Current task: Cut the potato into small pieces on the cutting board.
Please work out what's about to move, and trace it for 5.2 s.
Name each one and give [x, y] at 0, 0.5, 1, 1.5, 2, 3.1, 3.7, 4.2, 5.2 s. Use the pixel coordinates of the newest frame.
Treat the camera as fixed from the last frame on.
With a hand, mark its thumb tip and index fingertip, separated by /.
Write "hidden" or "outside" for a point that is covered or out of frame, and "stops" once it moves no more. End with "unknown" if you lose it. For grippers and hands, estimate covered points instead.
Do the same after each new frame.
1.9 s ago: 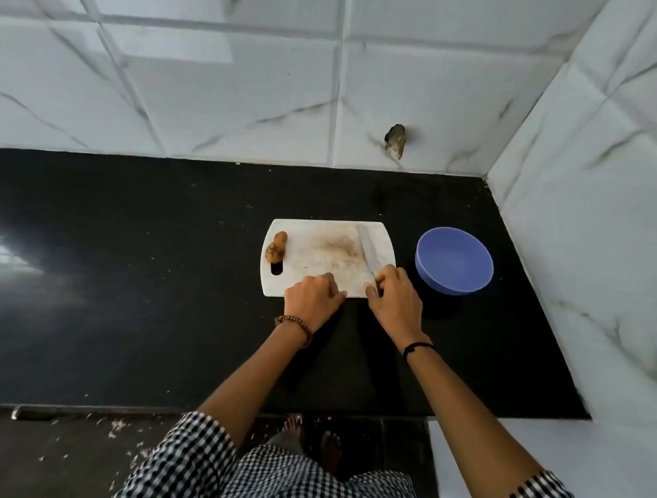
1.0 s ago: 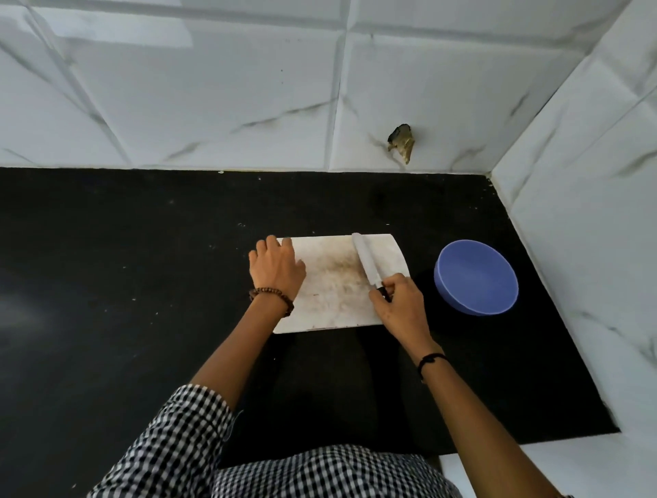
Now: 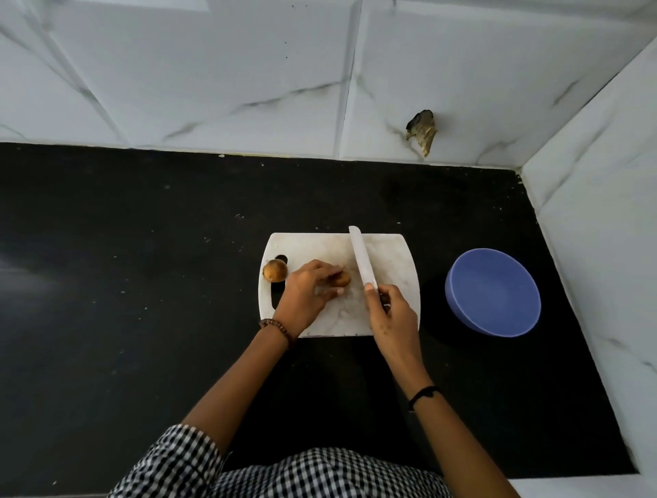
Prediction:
kitchen knife with black handle: [366, 270] [362, 276] [359, 282] [356, 282] [349, 272] [360, 305] [379, 324] [353, 237] [342, 206]
small oblong brown potato: [338, 278] [344, 277] [342, 279] [344, 279] [343, 279] [346, 277] [345, 278] [348, 274] [331, 239]
left hand: [342, 290]/[341, 266] [352, 290]/[348, 268] [346, 288]/[341, 270] [347, 285]/[346, 273] [340, 281]/[338, 277] [346, 282]/[338, 270] [347, 283]/[343, 262] [339, 281]/[339, 262] [314, 248]/[314, 230]
right hand: [369, 283]/[368, 287] [368, 294]/[364, 294] [363, 303]/[364, 284] [360, 314]/[371, 278] [353, 305]/[365, 266] [373, 341]/[375, 299] [384, 351]/[389, 330] [343, 284]/[359, 269] [323, 244]/[344, 232]

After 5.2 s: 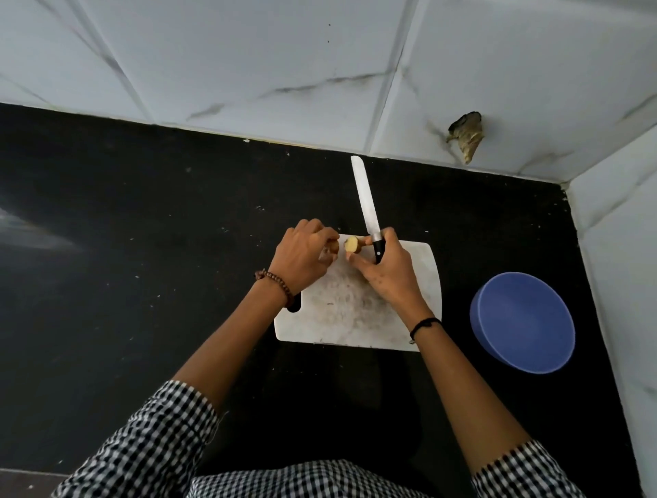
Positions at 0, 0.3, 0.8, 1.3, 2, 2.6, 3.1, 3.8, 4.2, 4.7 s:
kitchen knife with black handle: [370, 212] [379, 224] [394, 265] [397, 271] [388, 297] [380, 289] [376, 282] [390, 334] [416, 337] [381, 266]
small oblong brown potato: [354, 245] [359, 258] [372, 294] [370, 295] [374, 293] [373, 294] [370, 291] [375, 293] stops
left hand: [335, 252]/[336, 233] [337, 254]/[343, 235] [367, 292]/[372, 281] [366, 292]/[370, 281] [369, 300]/[372, 286] [371, 297]/[375, 287] [365, 297]/[370, 288] [371, 295]/[367, 287] [375, 305]/[373, 283] [369, 304]/[376, 287]
right hand: [345, 249]/[368, 239] [352, 261]/[375, 254] [381, 287]/[386, 295] [383, 300]/[390, 302] [387, 321]/[385, 317] [379, 341]/[396, 299] [373, 323]/[395, 285] [395, 373]/[404, 330] [414, 362]/[425, 337] [373, 307]/[386, 292]

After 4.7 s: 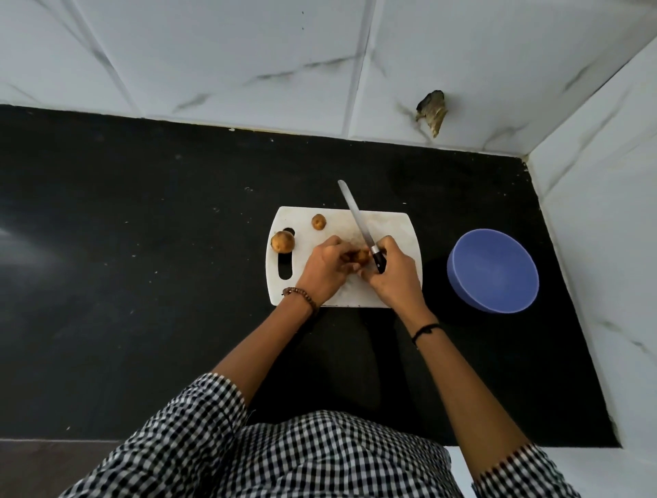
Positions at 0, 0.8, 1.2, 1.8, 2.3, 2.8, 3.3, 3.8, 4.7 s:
kitchen knife with black handle: [363, 229] [373, 220] [376, 224] [385, 230] [376, 253] [373, 253] [367, 245] [363, 240] [395, 290]
left hand: [355, 266]/[361, 250] [309, 224]/[304, 209] [369, 261]/[363, 253] [355, 246]/[358, 237] [359, 253]/[358, 244] [360, 253]/[360, 243] [358, 252]/[357, 243] [357, 249]/[355, 243] [359, 254]/[360, 242]
right hand: [359, 268]/[370, 253] [354, 259]/[370, 251] [354, 262]/[371, 254] [369, 259]/[382, 258] [375, 270]/[376, 264] [372, 270]/[376, 251] [365, 291]/[379, 251] [364, 279]/[364, 253] [397, 311]/[404, 286]

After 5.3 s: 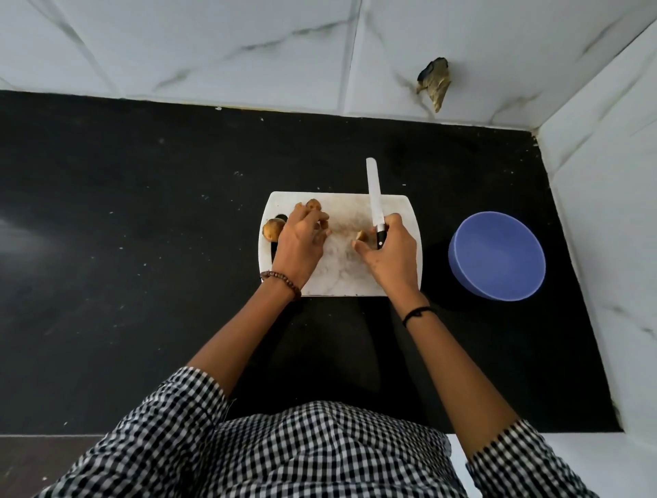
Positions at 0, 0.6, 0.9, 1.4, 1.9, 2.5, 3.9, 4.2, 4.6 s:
kitchen knife with black handle: [377, 206] [378, 212] [374, 219] [375, 214] [375, 232] [368, 233] [368, 241] [380, 267] [403, 277]
left hand: [325, 230]/[324, 218] [358, 246]/[358, 229] stops
right hand: [354, 238]/[376, 231] [359, 232]/[378, 236] [368, 231]/[374, 238] [368, 242]/[377, 229] [377, 252]/[384, 231] [374, 268]/[383, 236] [374, 273]/[381, 241] [388, 296]/[394, 265] [412, 298]/[414, 270]

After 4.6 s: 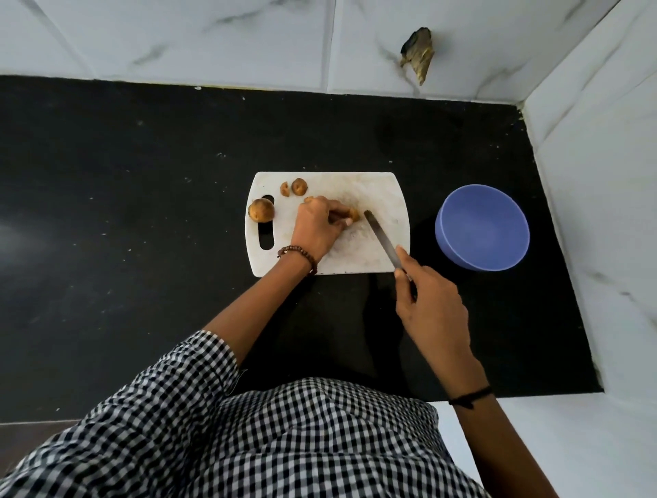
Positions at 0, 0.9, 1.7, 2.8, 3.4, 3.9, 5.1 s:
kitchen knife with black handle: [390, 252] [374, 220] [364, 216] [369, 259] [343, 237] [395, 227] [352, 213]
small oblong brown potato: [353, 215] [351, 218] [356, 216] [356, 216] [352, 215] [398, 211] [392, 211]
small yellowish potato chunk: [308, 200] [308, 200] [308, 200] [308, 200] [308, 200] [308, 200] [335, 210]
left hand: [347, 219]/[348, 209] [351, 208]/[351, 209] [350, 209]/[354, 215] [343, 209]/[348, 211] [315, 220]/[319, 203] [321, 218]/[325, 209] [339, 213]/[335, 205]
right hand: [399, 271]/[402, 244] [378, 233]/[386, 214] [361, 237]/[376, 210] [375, 289]/[381, 259] [345, 254]/[351, 255] [394, 245]/[400, 251] [350, 230]/[354, 232]

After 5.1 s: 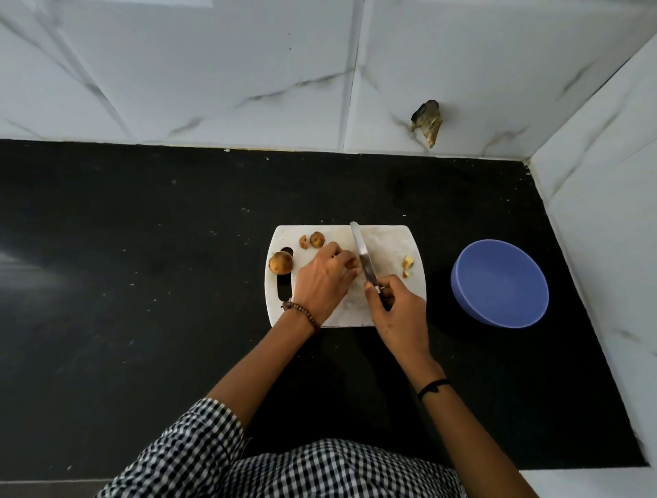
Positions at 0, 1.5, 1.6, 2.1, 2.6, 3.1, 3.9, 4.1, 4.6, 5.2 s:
kitchen knife with black handle: [369, 267] [367, 280] [368, 283] [359, 272] [367, 302] [391, 312] [381, 276] [379, 275] [369, 277] [365, 277]
left hand: [356, 267]/[352, 259] [353, 274]/[354, 268] [353, 274]/[353, 266] [351, 275]/[353, 269] [351, 275]/[351, 268] [354, 276]/[353, 269] [354, 273]/[356, 263] [359, 273]/[357, 265] [353, 272]/[356, 268] [350, 282]/[353, 278]
right hand: [366, 284]/[370, 285] [369, 299]/[374, 275] [371, 303]/[376, 278] [360, 295]/[364, 273] [369, 327]/[373, 302] [396, 331]/[400, 304] [373, 295]/[382, 303] [373, 292]/[379, 295] [368, 294]/[375, 268] [366, 300]/[373, 272]

